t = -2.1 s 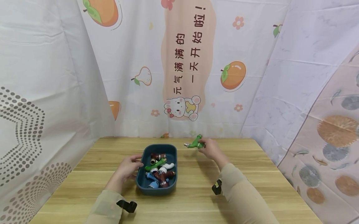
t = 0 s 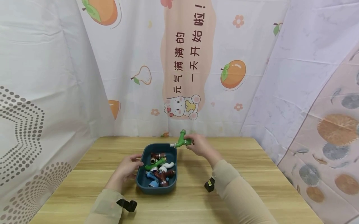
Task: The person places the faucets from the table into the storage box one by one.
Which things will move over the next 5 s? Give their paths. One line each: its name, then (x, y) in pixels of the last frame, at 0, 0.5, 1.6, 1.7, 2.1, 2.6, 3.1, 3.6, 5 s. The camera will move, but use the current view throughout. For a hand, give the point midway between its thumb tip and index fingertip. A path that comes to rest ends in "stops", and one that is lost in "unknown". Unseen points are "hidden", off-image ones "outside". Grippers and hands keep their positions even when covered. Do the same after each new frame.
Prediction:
green plastic faucet: (181, 142) (176, 144) (163, 152) (162, 152) (160, 155) (159, 158) stops
left hand: (140, 161) (140, 161) (140, 161) (140, 160) (140, 160) (140, 160) (140, 161) (139, 160) (140, 141)
right hand: (184, 144) (179, 146) (166, 153) (165, 154) (163, 156) (162, 159) (162, 160) (165, 155) (195, 145)

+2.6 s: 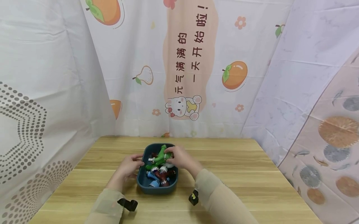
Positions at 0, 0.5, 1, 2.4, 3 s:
left hand: (141, 160) (141, 160) (140, 160) (141, 141) (140, 144)
right hand: (163, 159) (163, 159) (166, 155) (196, 145) (205, 146)

